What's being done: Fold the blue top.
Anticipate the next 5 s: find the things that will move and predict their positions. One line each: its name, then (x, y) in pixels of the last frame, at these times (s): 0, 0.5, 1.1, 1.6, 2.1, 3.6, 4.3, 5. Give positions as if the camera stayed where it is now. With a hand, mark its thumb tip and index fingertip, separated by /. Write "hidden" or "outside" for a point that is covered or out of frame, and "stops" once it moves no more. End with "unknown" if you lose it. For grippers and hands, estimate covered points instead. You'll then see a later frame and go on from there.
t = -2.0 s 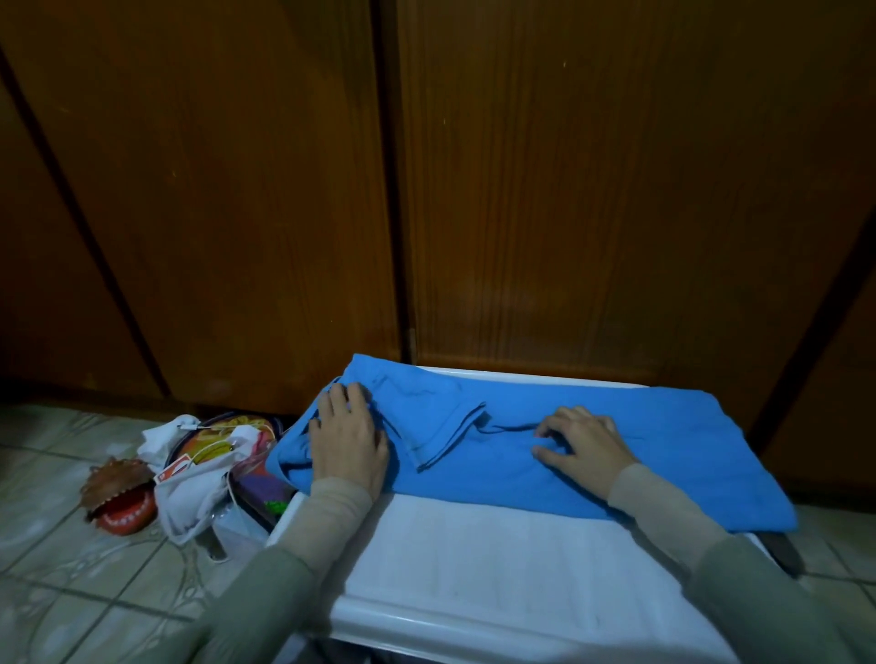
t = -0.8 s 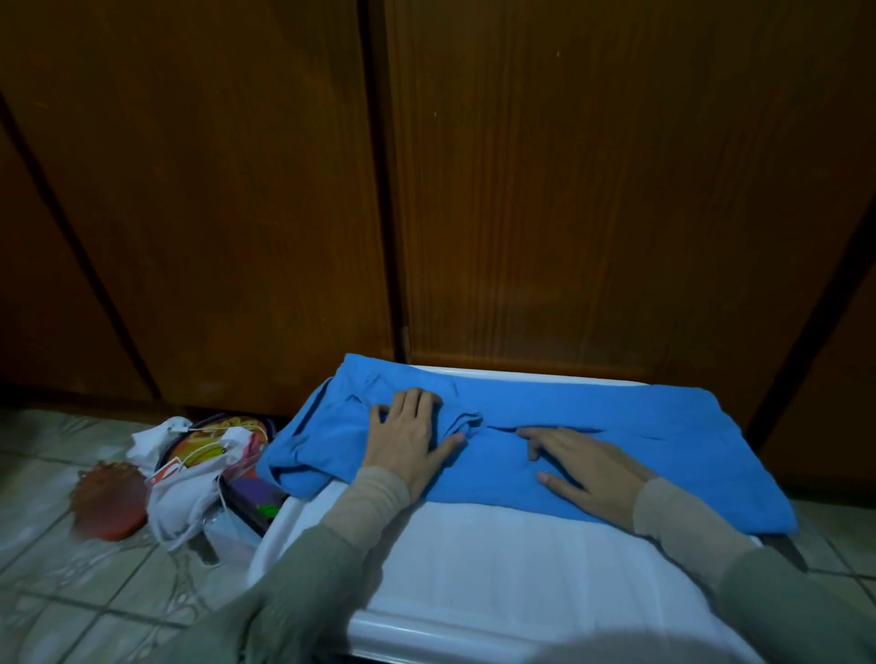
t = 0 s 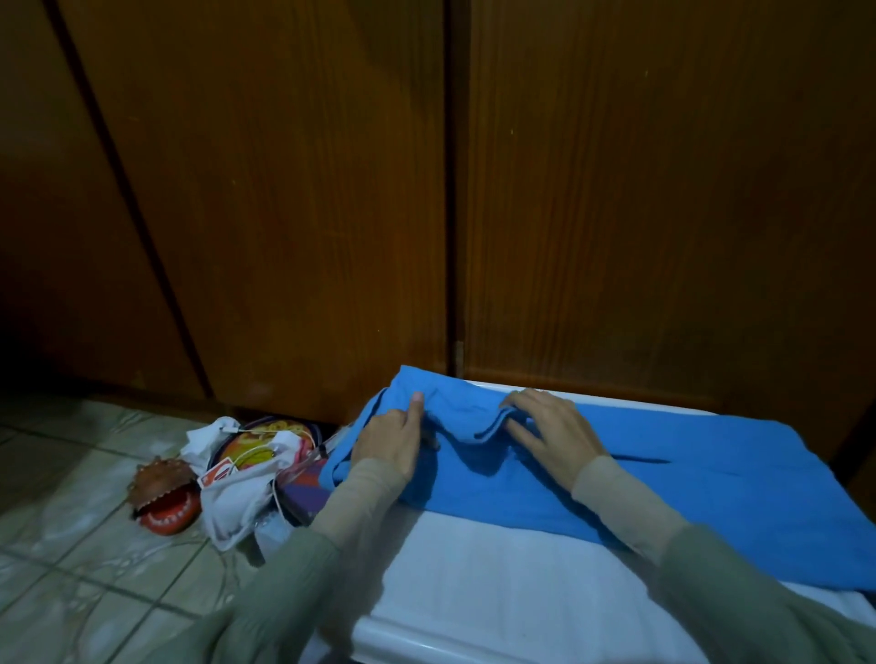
bright blue collared top: (609, 472) (598, 474) (601, 469) (541, 464) (541, 466) (519, 461) (477, 445) (480, 453)
left hand: (420, 393)/(428, 441) (426, 418)/(420, 403) (495, 439)/(492, 394) (660, 475)/(651, 431) (747, 497)/(738, 452) (510, 402)/(505, 413) (405, 389)/(390, 387) (459, 418)/(440, 380)
right hand: (500, 411)/(497, 405) (487, 482)/(451, 465) (534, 458)/(529, 422) (741, 460)/(761, 426) (789, 452)/(794, 468) (558, 446)/(554, 432) (492, 433)/(484, 434) (504, 433)/(501, 401)

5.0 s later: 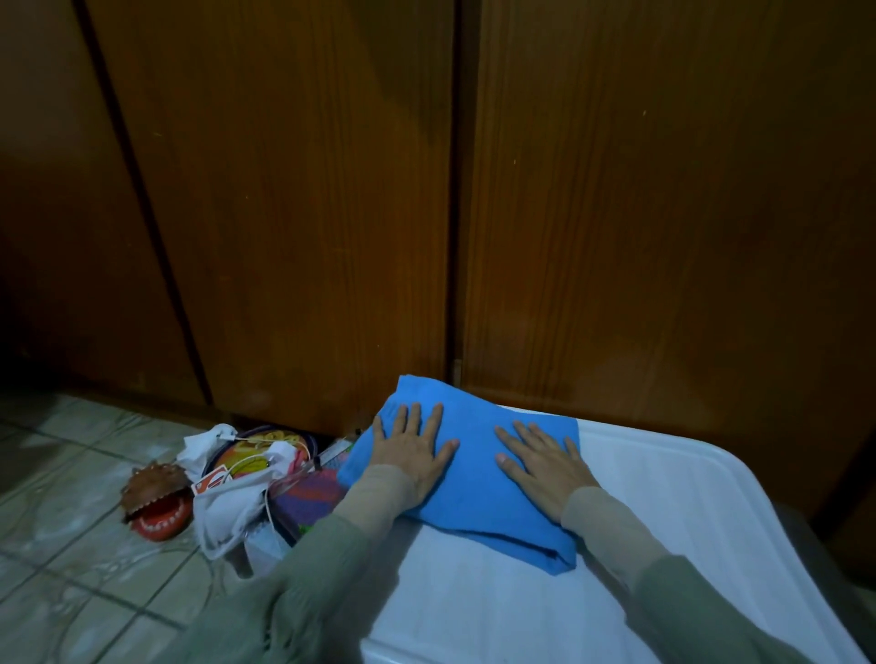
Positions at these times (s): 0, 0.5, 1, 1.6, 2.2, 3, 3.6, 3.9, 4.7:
bright blue collared top: (472, 472) (503, 494) (575, 524) (567, 544) (569, 490) (558, 468) (552, 471) (555, 475) (572, 475)
left hand: (452, 437)/(436, 398) (495, 461)/(509, 430) (564, 477)/(594, 462) (498, 565)/(512, 501) (488, 502)/(492, 478) (473, 419)/(457, 425) (543, 445)/(545, 412) (479, 453)/(511, 428) (491, 408)/(494, 429)
right hand: (497, 453)/(496, 421) (546, 458)/(552, 456) (635, 514)/(655, 532) (671, 566)/(626, 549) (634, 537)/(638, 530) (643, 446)/(656, 447) (568, 445)/(562, 410) (633, 473)/(597, 442) (640, 420)/(634, 427)

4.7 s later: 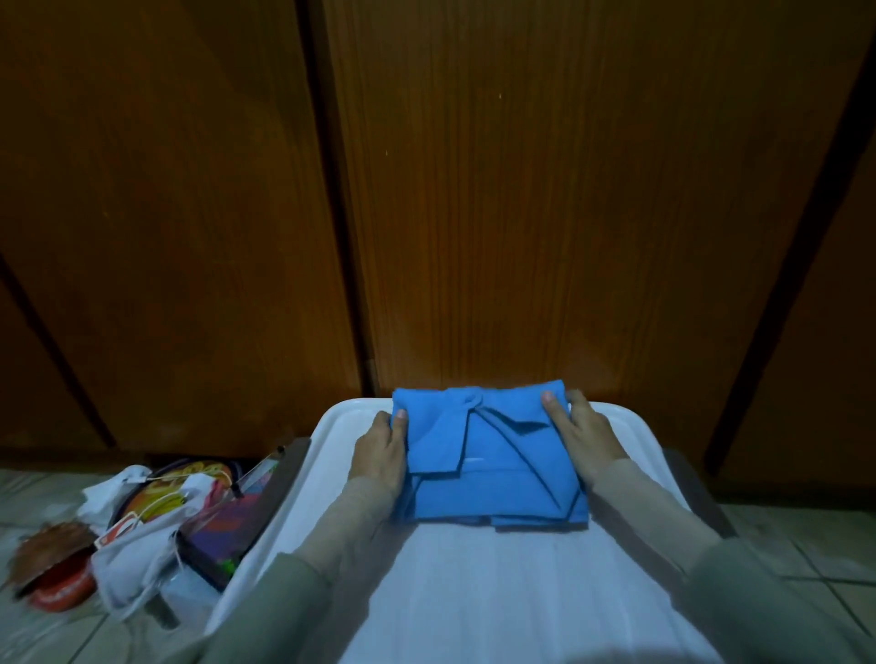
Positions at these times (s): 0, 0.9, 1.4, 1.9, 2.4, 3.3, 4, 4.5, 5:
bright blue collared top: (486, 457) (487, 477) (484, 477) (488, 488) (502, 502) (501, 500) (499, 489) (584, 411) outside
left hand: (400, 405)/(408, 425) (449, 433)/(443, 429) (429, 407)/(413, 433) (462, 434)/(462, 394) (454, 480)/(444, 420) (491, 455)/(489, 430) (442, 473)/(401, 465) (522, 382)/(489, 350) outside
right hand: (541, 393)/(540, 401) (508, 416)/(515, 426) (523, 408)/(544, 422) (489, 434)/(472, 398) (518, 441)/(502, 435) (521, 454)/(513, 439) (543, 448)/(567, 427) (651, 394)/(655, 353) outside

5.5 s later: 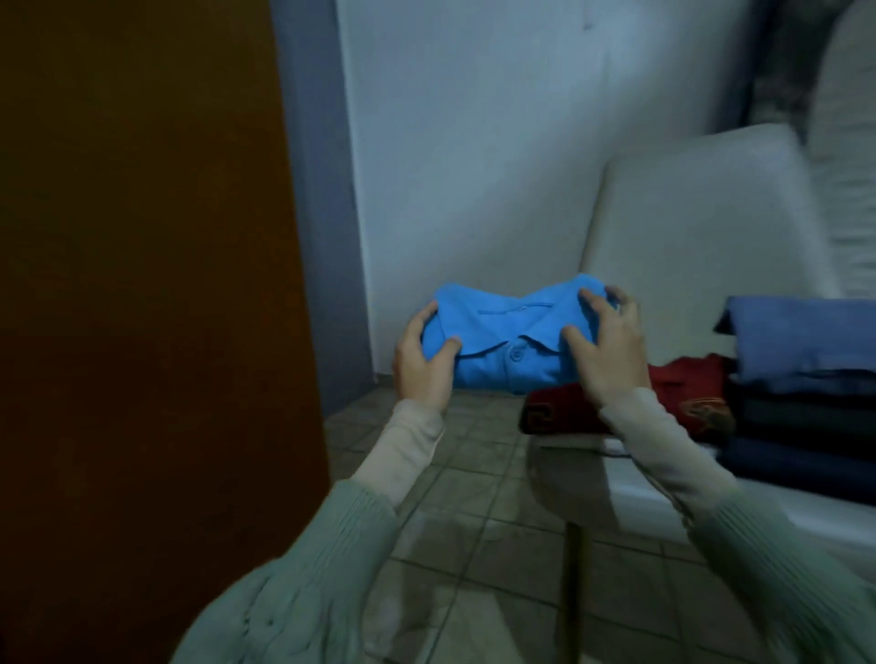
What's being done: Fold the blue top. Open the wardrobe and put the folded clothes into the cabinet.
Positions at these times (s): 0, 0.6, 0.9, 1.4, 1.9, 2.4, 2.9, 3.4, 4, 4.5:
bright blue collared top: (515, 338) (630, 343) (619, 344) (620, 358) (618, 367) (594, 370) (581, 361) (598, 326) (622, 58) hidden
left hand: (459, 342)/(441, 307) (569, 344)/(555, 324) (552, 334)/(539, 318) (596, 338)/(589, 331) (589, 353)/(580, 342) (576, 364)/(572, 347) (576, 338)/(578, 343) (586, 329)/(596, 346) (516, 54)/(520, 62) outside
right hand: (566, 327)/(581, 292) (677, 336)/(690, 311) (672, 335)/(677, 318) (645, 344)/(643, 340) (643, 361)/(645, 349) (649, 358)/(652, 346) (623, 327)/(633, 322) (606, 337)/(621, 337) (537, 39)/(536, 54) outside

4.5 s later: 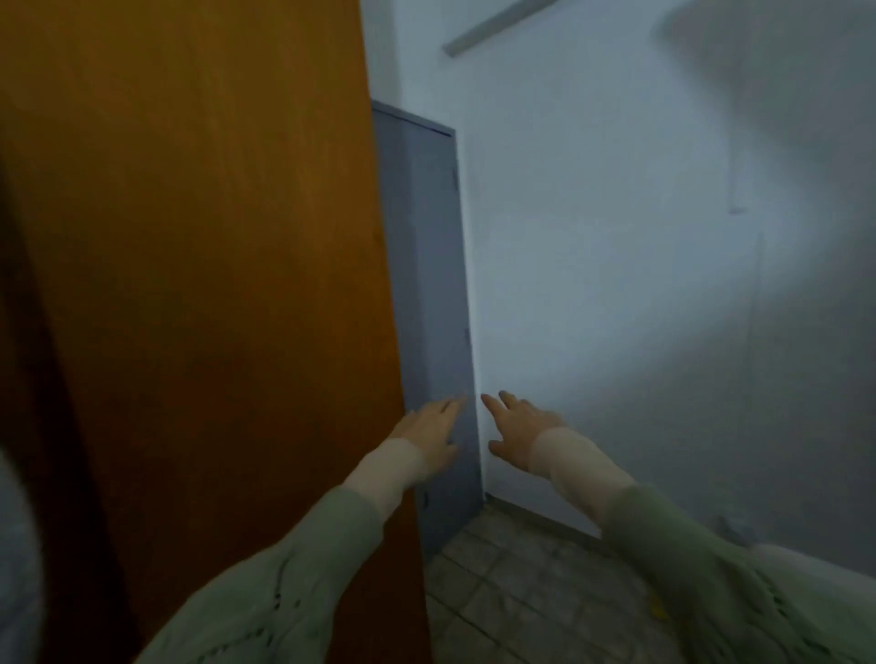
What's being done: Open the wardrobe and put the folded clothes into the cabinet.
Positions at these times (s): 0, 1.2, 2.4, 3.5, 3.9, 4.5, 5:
wooden wardrobe door: (233, 315) (231, 217) (246, 237) (454, 211) (491, 223) (497, 246) outside
left hand: (462, 434)/(466, 380) (60, 371)/(47, 324) (91, 354)/(93, 331) (524, 317)/(516, 233) (570, 363)/(592, 296) (560, 392)/(584, 338) (528, 428)/(546, 363)
right hand: (484, 437)/(482, 387) (71, 325)/(21, 283) (30, 291)/(36, 275) (535, 185)/(535, 118) (604, 237)/(617, 168) (633, 289)/(634, 233) (605, 365)/(586, 318)

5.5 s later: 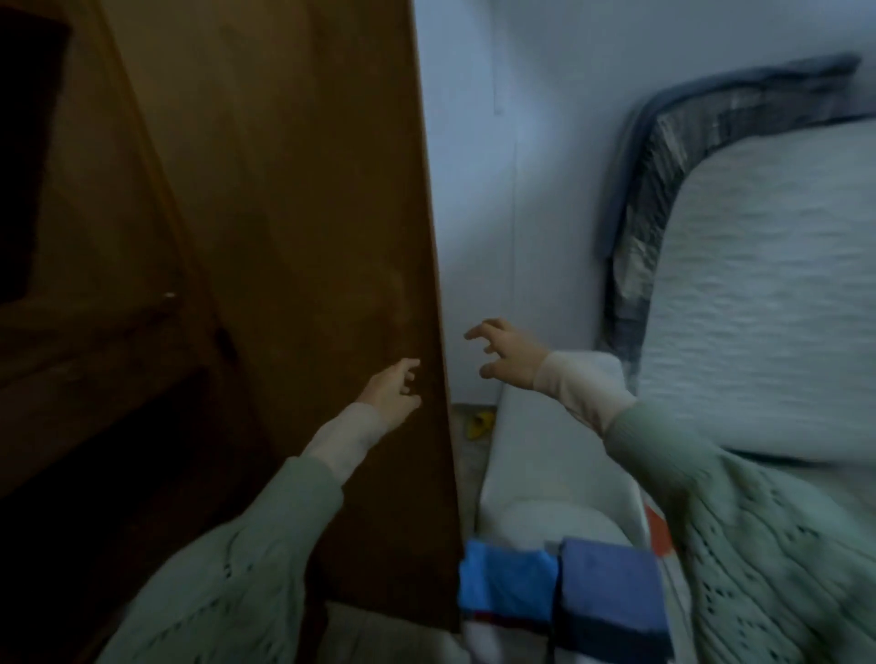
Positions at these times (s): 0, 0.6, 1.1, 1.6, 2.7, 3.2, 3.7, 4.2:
stack of folded jeans and dark trousers: (612, 600) (612, 600) (610, 593) (618, 601) (625, 604) (627, 597) (644, 512) (644, 377)
left hand: (418, 398)/(420, 359) (559, 545)/(559, 550) (578, 567)/(557, 569) (584, 574)/(555, 590) (598, 568)/(562, 587) (627, 573)/(583, 571) (630, 487)/(578, 486) (609, 343)/(569, 347)
right hand: (477, 370)/(466, 334) (632, 548)/(645, 526) (630, 576)/(660, 592) (640, 575)/(662, 599) (646, 584)/(647, 601) (651, 576)/(644, 589) (671, 483)/(682, 474) (682, 349)/(691, 323)

